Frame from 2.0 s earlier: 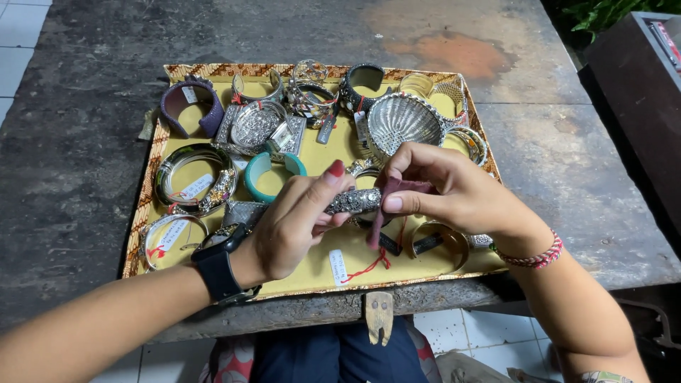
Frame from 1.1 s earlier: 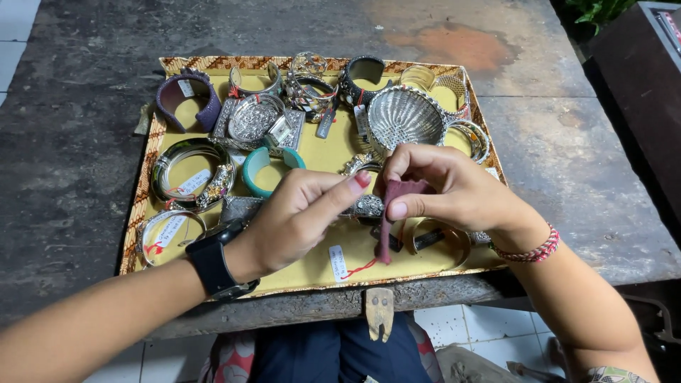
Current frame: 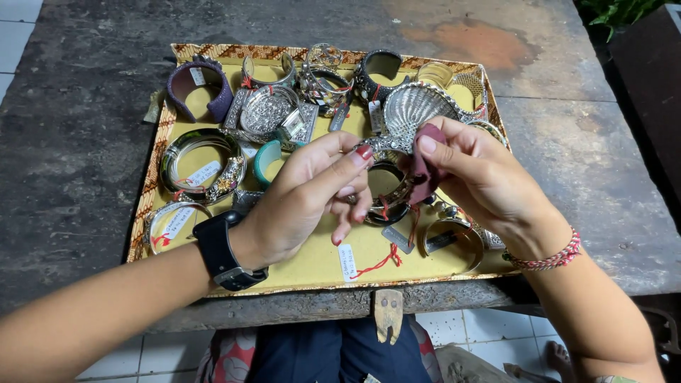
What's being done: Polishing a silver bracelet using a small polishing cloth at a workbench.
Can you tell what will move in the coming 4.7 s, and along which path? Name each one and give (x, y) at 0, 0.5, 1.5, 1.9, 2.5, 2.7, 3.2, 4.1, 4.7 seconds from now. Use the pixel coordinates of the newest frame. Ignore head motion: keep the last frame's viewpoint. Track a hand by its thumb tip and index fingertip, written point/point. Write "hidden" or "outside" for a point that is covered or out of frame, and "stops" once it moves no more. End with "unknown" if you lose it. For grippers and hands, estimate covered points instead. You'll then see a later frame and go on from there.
ornate silver bracelet: (381, 170) (375, 159) (380, 171) (382, 161) (388, 162) (388, 180) (392, 189) (396, 200) (387, 188)
maroon polishing cloth: (426, 165) (423, 197) (436, 204) (438, 199) (452, 182) (452, 186) (451, 188) (458, 200) hidden
left hand: (366, 162)/(367, 162) (348, 134)/(353, 156) (385, 213)/(383, 199) (362, 178)/(348, 126) (374, 177)/(384, 165) (380, 195)/(387, 171) (383, 206)/(384, 182) (402, 227)/(395, 219) (392, 225)/(386, 229)
right hand: (418, 148)/(421, 162) (406, 165)/(382, 159) (405, 164)/(422, 199) (411, 161)/(431, 192) (413, 181)/(408, 146) (407, 191)/(393, 162) (402, 205)/(395, 169) (428, 218)/(405, 201) (410, 231)/(408, 219)

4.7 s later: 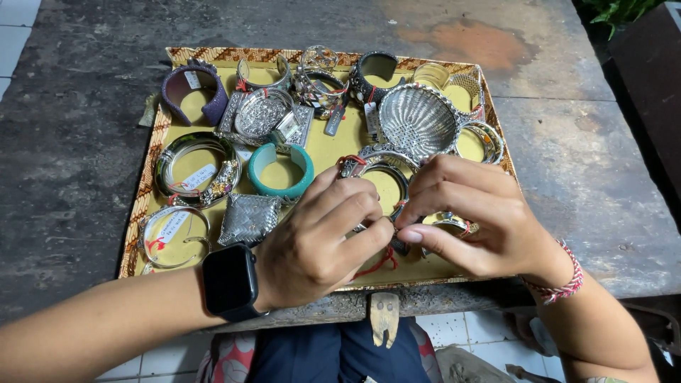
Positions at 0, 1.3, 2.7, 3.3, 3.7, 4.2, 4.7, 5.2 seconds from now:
ornate silver bracelet: (381, 189) (375, 163) (376, 191) (387, 188) (388, 200) (387, 205) (387, 210) (387, 223)
maroon polishing cloth: hidden (433, 192) (447, 190) (450, 192) (443, 194) (444, 190) (441, 191) (439, 196)
left hand: (385, 227)/(380, 231) (379, 202)/(377, 202) (383, 203)/(384, 188) (379, 189)/(394, 195) (375, 182)/(381, 201) (374, 163)/(358, 205) (376, 191)/(376, 199) (366, 197)/(367, 198)
right hand: (403, 232)/(402, 221) (396, 201)/(394, 194) (403, 190)/(404, 202) (398, 212)/(400, 189) (394, 197)/(387, 171) (399, 191)/(380, 170) (393, 193)/(391, 197) (392, 200)/(403, 219)

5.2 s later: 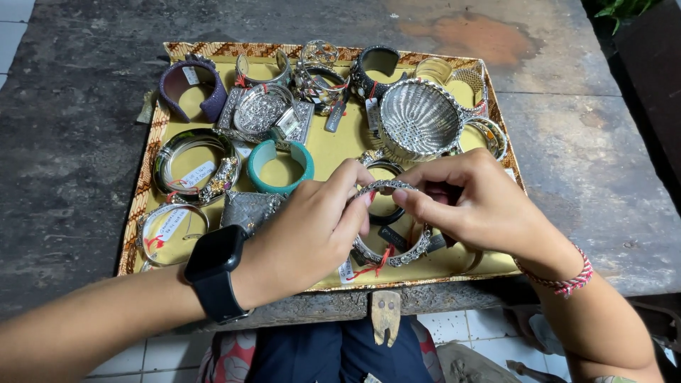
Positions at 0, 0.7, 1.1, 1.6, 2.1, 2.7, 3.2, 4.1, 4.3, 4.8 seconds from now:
ornate silver bracelet: (389, 222) (383, 219) (380, 224) (383, 191) (361, 165) (367, 181) (368, 178) (377, 185) (373, 193) (372, 204)
maroon polishing cloth: (443, 195) (433, 220) (417, 196) (426, 183) (418, 151) (396, 143) (391, 155) (420, 146) (417, 132) (399, 164)
left hand: (369, 196)/(370, 197) (364, 195)/(367, 184) (365, 200)/(360, 196) (379, 189)/(375, 186) (376, 180)/(367, 178) (383, 190)/(378, 207) (382, 180)/(386, 204) (379, 194)/(391, 179) (381, 202)/(393, 193) (379, 213)/(391, 224)
right hand: (394, 199)/(406, 218) (386, 206)/(379, 208) (376, 201)/(383, 190) (394, 178)/(398, 161) (428, 135)/(410, 106) (410, 150)/(409, 92) (404, 158)/(396, 143) (437, 110)/(449, 115) (441, 115)/(463, 120) (413, 137)/(434, 140)

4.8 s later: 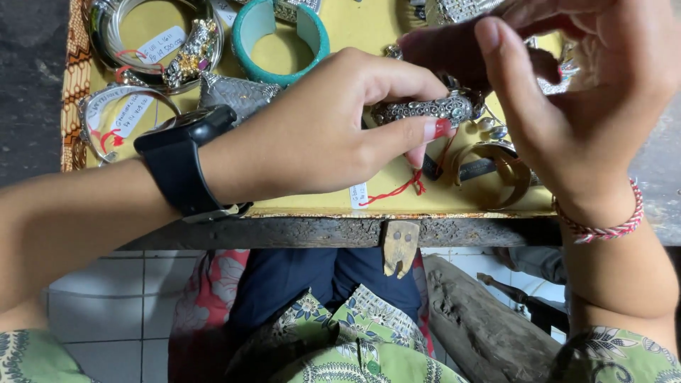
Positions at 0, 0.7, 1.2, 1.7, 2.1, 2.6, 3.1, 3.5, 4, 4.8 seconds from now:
ornate silver bracelet: (424, 111) (412, 77) (395, 67) (411, 72) (415, 84) (422, 88) (417, 83) (448, 57) (431, 70) (440, 84)
maroon polishing cloth: (463, 53) (417, 30) (447, 37) (463, 61) (472, 74) (477, 73) (466, 78) (491, 41) (481, 44) (463, 52)
left hand: (434, 126)/(446, 143) (430, 89)/(437, 109) (424, 68)/(457, 70) (448, 77)/(448, 99) (453, 99)/(494, 57) (454, 103)/(492, 73) (450, 99)/(485, 68) (465, 80)/(472, 89) (455, 90)/(471, 92) (455, 76)/(484, 63)
right hand: (498, 7)/(533, 14) (472, 64)/(476, 29) (505, 59)/(513, 21) (465, 82)/(486, 19) (492, 60)/(505, 51) (488, 58)/(504, 57) (476, 72)/(503, 52) (505, 63)/(527, 24) (502, 66)/(514, 37) (470, 78)/(494, 49)

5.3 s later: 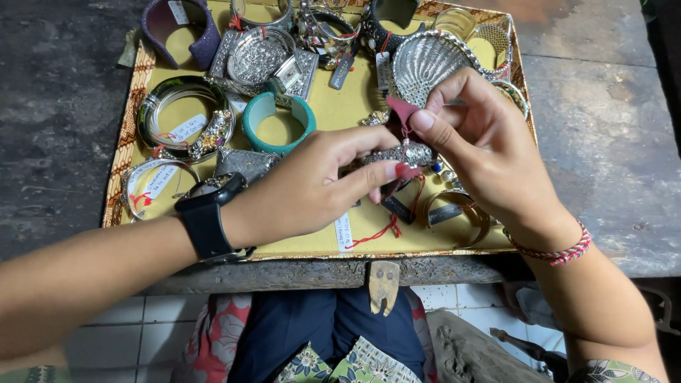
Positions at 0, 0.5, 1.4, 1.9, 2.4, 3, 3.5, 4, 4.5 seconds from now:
ornate silver bracelet: (396, 157) (384, 141) (376, 151) (371, 171) (375, 168) (374, 173) (376, 165) (384, 169) (389, 161)
maroon polishing cloth: (404, 115) (404, 130) (408, 154) (404, 167) (405, 173) (405, 174) (418, 169) (427, 173) (431, 184)
left hand: (397, 167)/(404, 164) (394, 141)/(416, 137) (391, 157)/(421, 139) (394, 177)/(390, 179) (375, 177)/(376, 178) (389, 178)/(389, 182) (398, 167)/(417, 160) (407, 180)/(422, 169) (406, 172)/(404, 182)
right hand: (417, 117)/(433, 119) (419, 134)/(427, 137) (417, 130)/(421, 126) (413, 142)/(426, 141) (416, 172)/(427, 150) (417, 171)/(426, 152) (429, 166)/(425, 142) (437, 163)/(432, 157) (435, 143)/(436, 169)

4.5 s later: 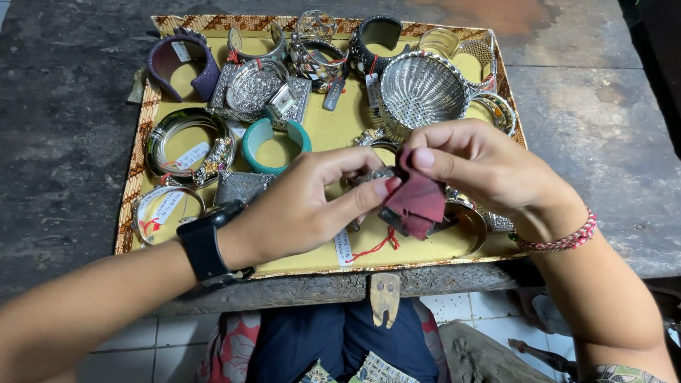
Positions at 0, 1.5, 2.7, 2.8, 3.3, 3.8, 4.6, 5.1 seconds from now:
ornate silver bracelet: (375, 178) (372, 170) (375, 182) (375, 184) (378, 182) (378, 183) (368, 226) (377, 208)
maroon polishing cloth: (416, 197) (412, 195) (421, 195) (416, 210) (409, 192) (405, 186) (416, 223) (415, 204)
left hand: (388, 188)/(389, 196) (358, 176)/(381, 156) (377, 188)/(378, 194) (380, 188)/(393, 204) (379, 178)/(380, 197) (381, 185)/(372, 206) (394, 232)/(405, 214) (391, 214)/(403, 203)
right hand: (416, 159)/(421, 182) (426, 183)/(391, 192) (406, 158)/(423, 190) (403, 172)/(415, 209) (397, 165)/(407, 189) (397, 175)/(409, 198) (404, 196)/(435, 221) (409, 209)/(419, 216)

